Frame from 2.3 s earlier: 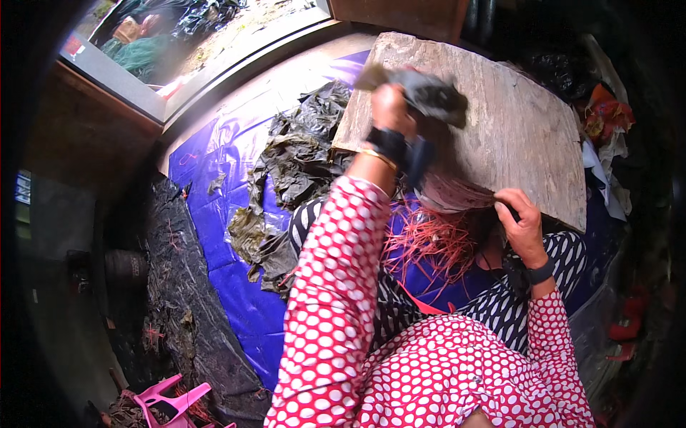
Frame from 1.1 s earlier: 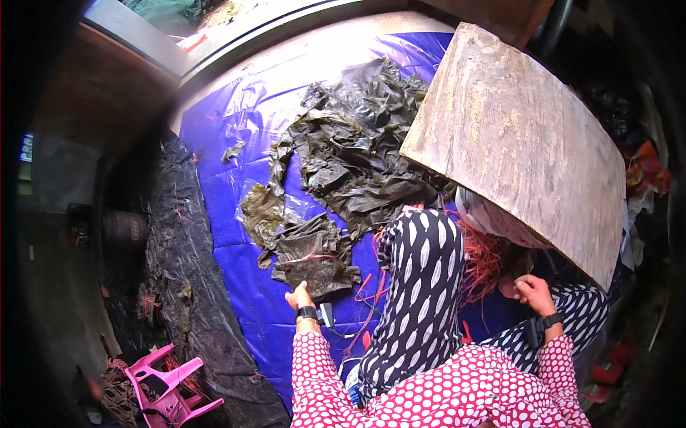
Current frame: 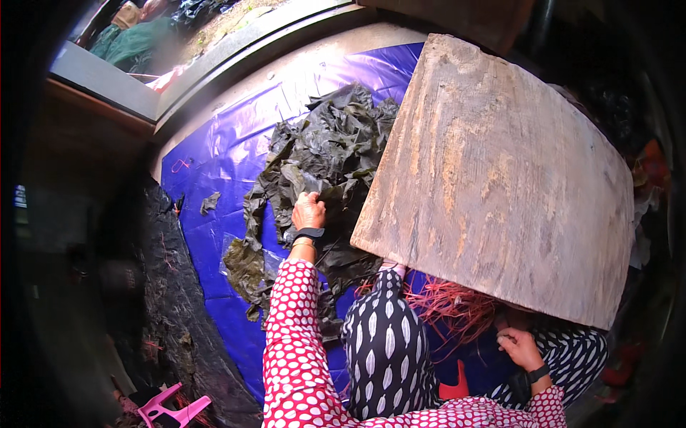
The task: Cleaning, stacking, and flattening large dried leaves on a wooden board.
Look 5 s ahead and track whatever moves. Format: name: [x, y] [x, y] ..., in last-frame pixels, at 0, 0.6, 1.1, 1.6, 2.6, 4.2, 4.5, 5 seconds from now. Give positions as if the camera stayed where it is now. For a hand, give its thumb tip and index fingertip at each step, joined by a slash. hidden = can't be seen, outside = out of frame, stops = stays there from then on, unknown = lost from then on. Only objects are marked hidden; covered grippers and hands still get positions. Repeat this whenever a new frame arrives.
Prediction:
long dark olive leaf with yellowish tip: [322, 184] [278, 148] [222, 89] [219, 77] [497, 421] hidden [600, 226] [587, 224]
left hand: [319, 203]/[317, 197] [225, 126]/[226, 120] unknown
right hand: [500, 341]/[500, 337] [501, 340]/[500, 336] [500, 336]/[499, 331] [493, 316]/[487, 309] [616, 378]/[602, 362] [585, 353]/[572, 350] [540, 336]/[523, 340] [495, 339]/[496, 331]

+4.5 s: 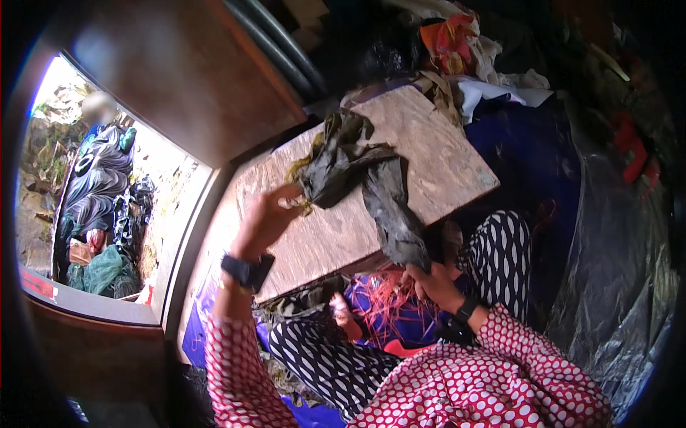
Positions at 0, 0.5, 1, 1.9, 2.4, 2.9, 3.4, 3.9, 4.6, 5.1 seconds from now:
long dark olive leaf with yellowish tip: [367, 166] [363, 175] [355, 202] [361, 208] stops
left hand: [300, 203]/[302, 193] [383, 279]/[379, 273] [346, 237]/[353, 213] [379, 270]/[376, 259] [389, 276]/[387, 266] [396, 275]/[390, 277] [395, 278]/[390, 279] [392, 281]/[382, 279] [389, 281]/[387, 275] [386, 280]/[379, 270]
right hand: [410, 267]/[407, 281] [396, 297]/[395, 291] [395, 198]/[358, 208] [408, 243]/[401, 236] [420, 250]/[416, 246] [430, 251]/[427, 243] [426, 252]/[422, 250] [430, 259]/[426, 253] [428, 263]/[427, 266] [422, 255]/[425, 247]

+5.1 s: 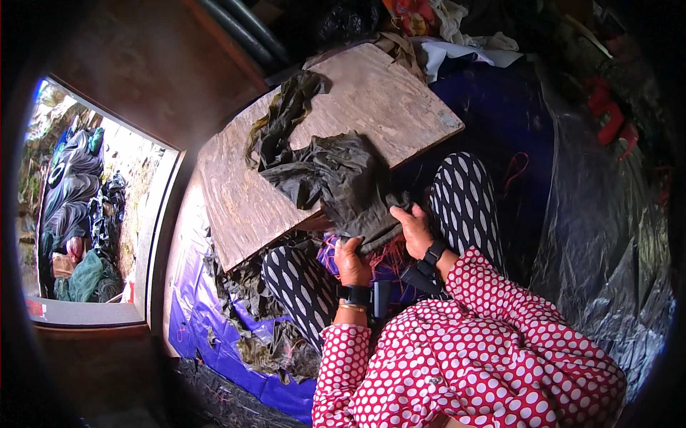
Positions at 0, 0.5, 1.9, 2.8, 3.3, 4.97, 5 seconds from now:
long dark olive leaf with yellowish tip: [329, 166] [327, 167] [317, 179] [315, 182] [319, 187] [330, 183] [329, 184]
left hand: [356, 237]/[348, 228] [349, 233]/[350, 231] [348, 238]/[343, 237] [344, 249]/[346, 247] [343, 248]/[346, 246] [327, 245]/[331, 243] [329, 244]/[334, 242]
right hand: [391, 207]/[394, 201] [393, 205]/[391, 205] [394, 204]/[390, 201] [384, 208]/[385, 208] [381, 217]/[378, 210] stops

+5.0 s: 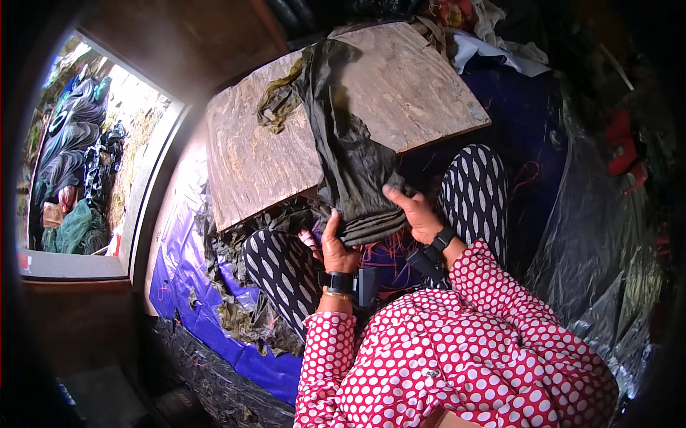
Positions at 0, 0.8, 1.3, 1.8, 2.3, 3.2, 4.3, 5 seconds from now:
long dark olive leaf with yellowish tip: [345, 152] [357, 148] [363, 148] [362, 148] [363, 148] [367, 153] stops
left hand: [334, 215]/[340, 214] [343, 213]/[352, 209] [335, 211]/[345, 206] [340, 213]/[348, 211] [345, 211]/[349, 210] [345, 211]/[350, 207] [350, 208]/[353, 207] [355, 209]/[357, 211]
right hand: [391, 191]/[387, 185] [393, 194]/[388, 191] [405, 186]/[398, 184] [408, 188]/[405, 187] [406, 190]/[404, 188] [408, 186]/[406, 184] [414, 182]/[410, 182] [417, 180]/[410, 178]

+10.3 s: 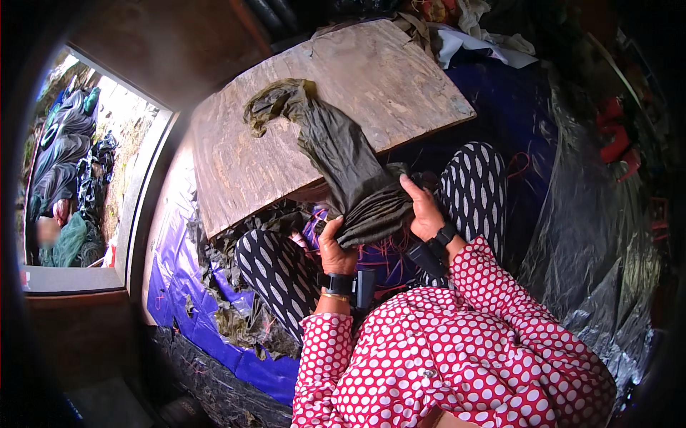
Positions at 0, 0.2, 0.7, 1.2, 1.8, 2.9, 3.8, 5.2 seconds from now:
long dark olive leaf with yellowish tip: [349, 168] [352, 170] [348, 175] [347, 181] [339, 189] [343, 199] [340, 197] [345, 195]
left hand: [339, 217]/[344, 212] [337, 213]/[346, 207] [343, 222]/[349, 216] [335, 223]/[342, 219] [328, 233]/[338, 225] [325, 240]/[330, 225] [325, 237]/[333, 229] [332, 235]/[338, 227]
right hand: [401, 181]/[396, 178] [405, 176]/[397, 176] [409, 180]/[397, 183] [387, 199]/[378, 205] [388, 196]/[373, 205] [371, 223]/[362, 234] [385, 206]/[377, 208] [385, 207]/[377, 211]

